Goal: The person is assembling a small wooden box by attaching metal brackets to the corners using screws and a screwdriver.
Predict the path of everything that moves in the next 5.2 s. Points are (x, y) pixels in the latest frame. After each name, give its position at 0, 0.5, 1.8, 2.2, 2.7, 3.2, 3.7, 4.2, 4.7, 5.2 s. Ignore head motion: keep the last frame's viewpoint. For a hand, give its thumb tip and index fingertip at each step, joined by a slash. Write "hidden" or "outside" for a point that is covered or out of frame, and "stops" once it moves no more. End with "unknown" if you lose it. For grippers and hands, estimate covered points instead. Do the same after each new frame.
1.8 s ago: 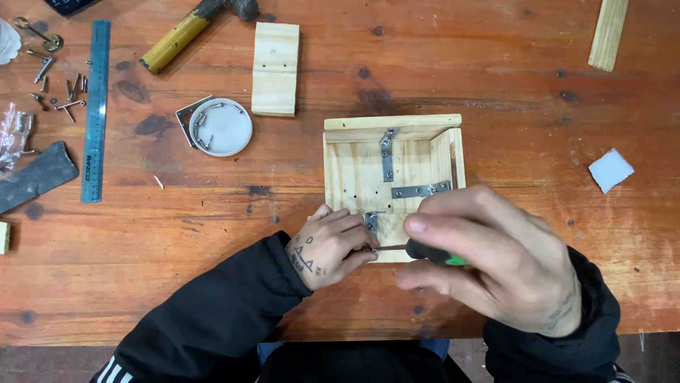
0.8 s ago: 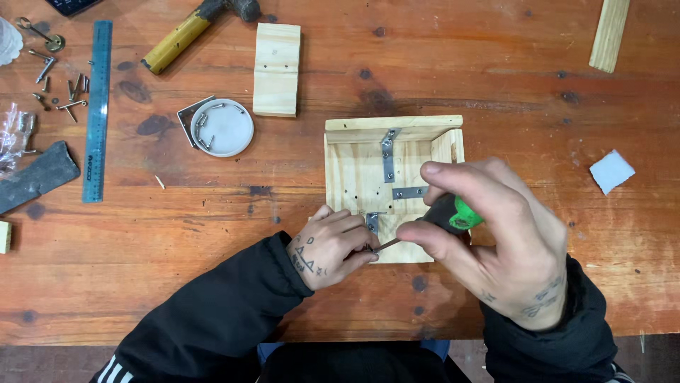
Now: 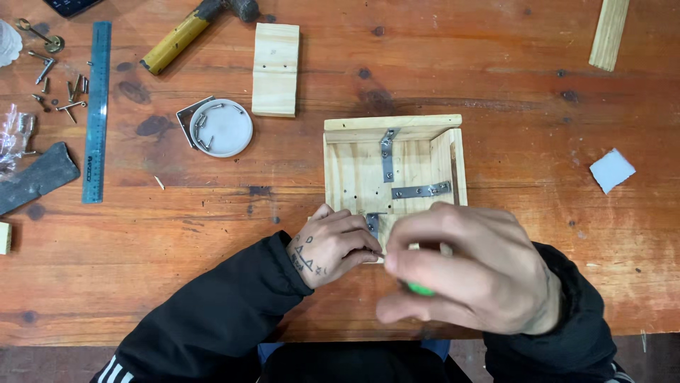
green and black screwdriver: (414, 283) (424, 254) (408, 284) (418, 270) (410, 261) (413, 264) (415, 265) (419, 267) (408, 267) (405, 283)
right hand: (380, 316)/(393, 268) (386, 320)/(397, 267) (414, 309)/(393, 300) (414, 299)/(381, 268) (405, 296)/(377, 267) (420, 301)/(384, 264) (409, 319)/(387, 278) (389, 310)/(406, 252) (398, 310)/(405, 257) (415, 305)/(395, 296)

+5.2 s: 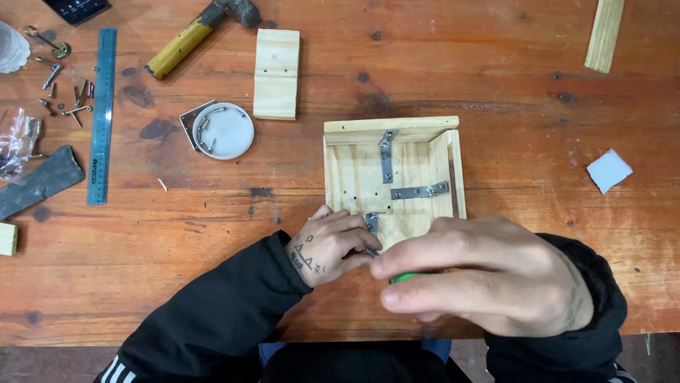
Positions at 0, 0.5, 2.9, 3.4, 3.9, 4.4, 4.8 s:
green and black screwdriver: (402, 277) (416, 260) (667, 193) (526, 193) (517, 202) (524, 202) (524, 202)
wooden side panel with metal bracket: (384, 234) (376, 230) (384, 236) (380, 236) (316, 182) (350, 266) (366, 272)
left hand: (374, 257)/(376, 247) (374, 260)/(373, 248) (375, 228)/(366, 209) (369, 217)/(364, 210) (286, 160)/(278, 174) (355, 219)/(343, 210) (339, 239)/(334, 213)
right hand: (412, 299)/(392, 288) (386, 302)/(411, 234) outside (515, 233)/(493, 228) (493, 256)/(480, 237) (364, 298)/(370, 271) (380, 267)/(376, 262)

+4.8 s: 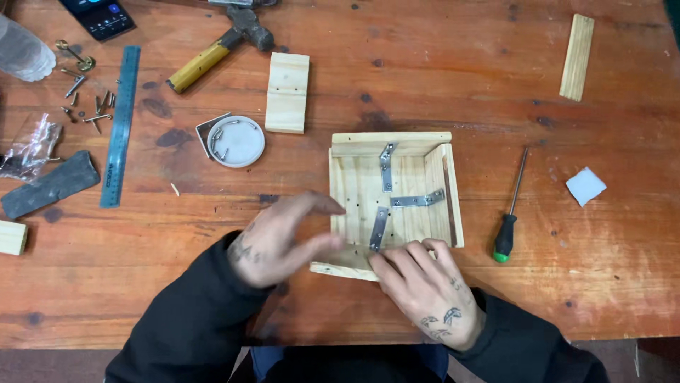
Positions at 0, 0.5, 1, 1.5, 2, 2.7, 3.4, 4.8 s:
wooden side panel with metal bracket: (367, 266) (380, 255) (389, 253) (389, 260) (386, 261) stops
left hand: (342, 235)/(337, 213) (373, 261)/(382, 245) (376, 261)/(383, 243) (362, 291)/(385, 234) (351, 269)/(371, 244) (366, 236)/(385, 231) (364, 229)/(382, 226) (368, 227)/(386, 223)
right hand: (380, 261)/(376, 256) (400, 254)/(391, 242) (408, 260)/(399, 242) (410, 264)/(403, 243) (425, 263)/(390, 250) (417, 261)/(395, 247) (416, 266)/(395, 249) (405, 268)/(394, 247)

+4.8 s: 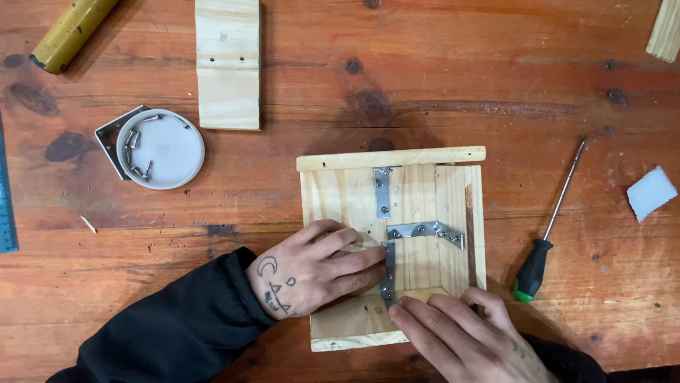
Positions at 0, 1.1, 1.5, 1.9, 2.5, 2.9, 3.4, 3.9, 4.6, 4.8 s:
wooden side panel with metal bracket: (380, 321) (381, 321) (382, 322) (381, 304) (392, 272) (394, 275) (391, 305) (389, 316) (382, 317) (383, 316)
small metal screw: hidden hidden hidden hidden hidden hidden (340, 177) (386, 248) hidden hidden
left hand: (361, 279)/(386, 268) (364, 279)/(383, 269) (362, 272)/(382, 267) (361, 264)/(376, 260) (376, 240)/(389, 245) (376, 243)/(390, 249) (371, 289)/(380, 269) (367, 279)/(375, 267) stops
right hand: (409, 333)/(396, 307) (418, 330)/(398, 308) outside/(425, 334) (334, 323)/(310, 283) (204, 126)/(163, 140) (194, 115)/(186, 122) (328, 188)/(321, 175) (401, 255)/(407, 260) (385, 274)/(400, 270) (386, 272)/(401, 266)

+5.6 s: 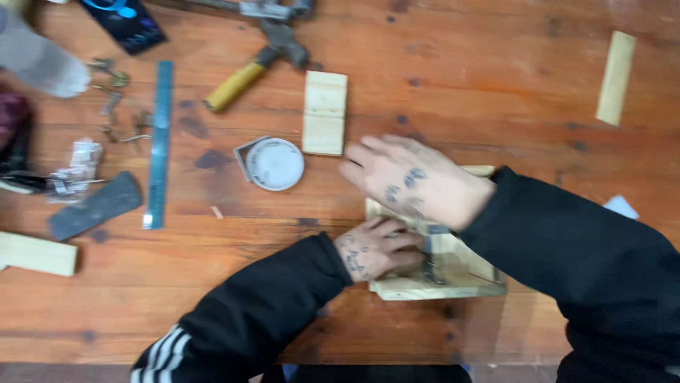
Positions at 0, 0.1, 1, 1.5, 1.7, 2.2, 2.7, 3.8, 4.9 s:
green and black screwdriver: (541, 210) (541, 210) (541, 210) (541, 210) (541, 210) (541, 210) (541, 210) (541, 210) (559, 237)
left hand: (413, 265)/(415, 256) (415, 263)/(418, 256) (415, 258)/(418, 255) (416, 257)/(415, 253) (416, 256)/(415, 252) (415, 258)/(416, 252) (412, 264)/(418, 261) (413, 254)/(417, 252) (427, 260)/(428, 253)
right hand: (352, 182)/(355, 175) (326, 168)/(320, 156) (298, 160)/(302, 152) (290, 150)/(288, 151) (297, 149)/(297, 150) (305, 159)/(303, 146) (435, 216)/(421, 211) (427, 240)/(430, 240) (511, 275)/(524, 247)

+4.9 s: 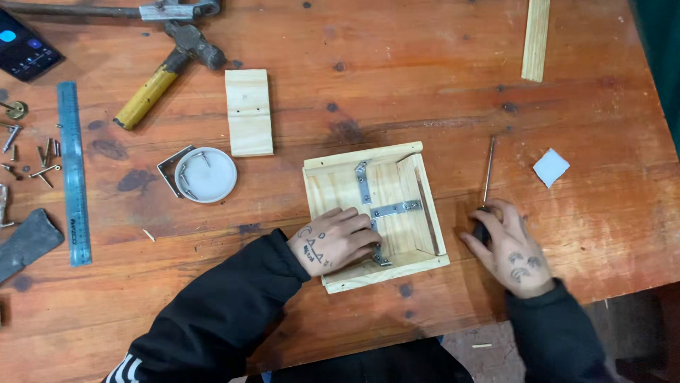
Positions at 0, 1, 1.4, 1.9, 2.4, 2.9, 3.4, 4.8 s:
green and black screwdriver: (484, 202) (519, 227) (475, 219) (447, 247) (430, 242) (424, 245) (433, 255) (429, 255)
right hand: (462, 244)/(471, 215) (453, 236)/(456, 206) (442, 248)/(442, 221) (444, 270)/(423, 241) (421, 286)/(430, 250) (421, 291)/(417, 256) (434, 271)/(417, 259) (423, 275)/(433, 250)

